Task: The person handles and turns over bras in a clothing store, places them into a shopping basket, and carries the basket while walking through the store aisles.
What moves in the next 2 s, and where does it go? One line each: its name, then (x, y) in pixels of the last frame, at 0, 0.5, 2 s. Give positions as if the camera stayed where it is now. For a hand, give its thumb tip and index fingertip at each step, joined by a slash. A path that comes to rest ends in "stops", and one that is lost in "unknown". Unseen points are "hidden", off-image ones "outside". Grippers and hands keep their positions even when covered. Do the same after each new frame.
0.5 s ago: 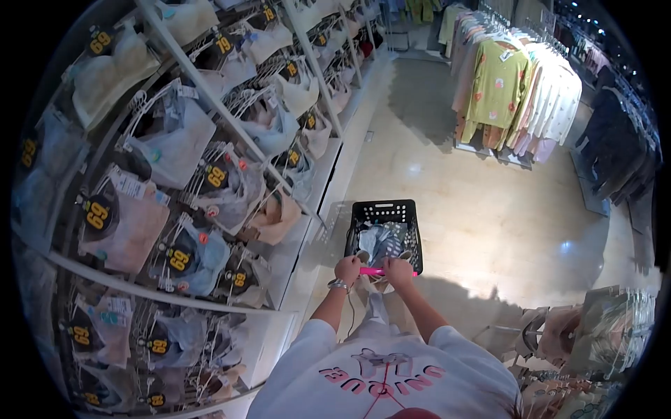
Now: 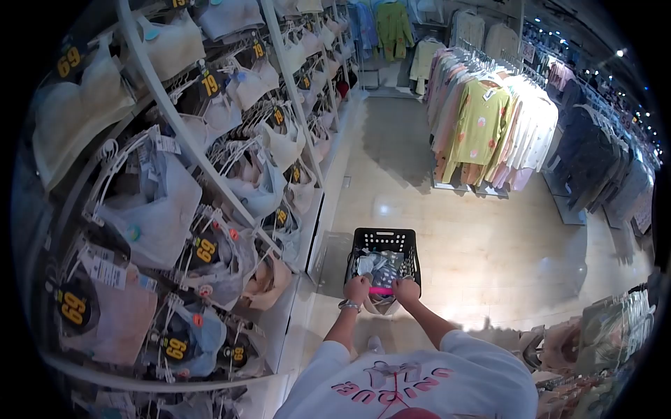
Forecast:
black shopping basket with pink handle: (384, 263) (386, 229) (400, 165)
left hand: (364, 277)/(364, 281) (367, 238)/(367, 243) (382, 176)/(382, 182)
right hand: (393, 280)/(398, 287) (392, 244)/(400, 253) (402, 174)/(407, 182)

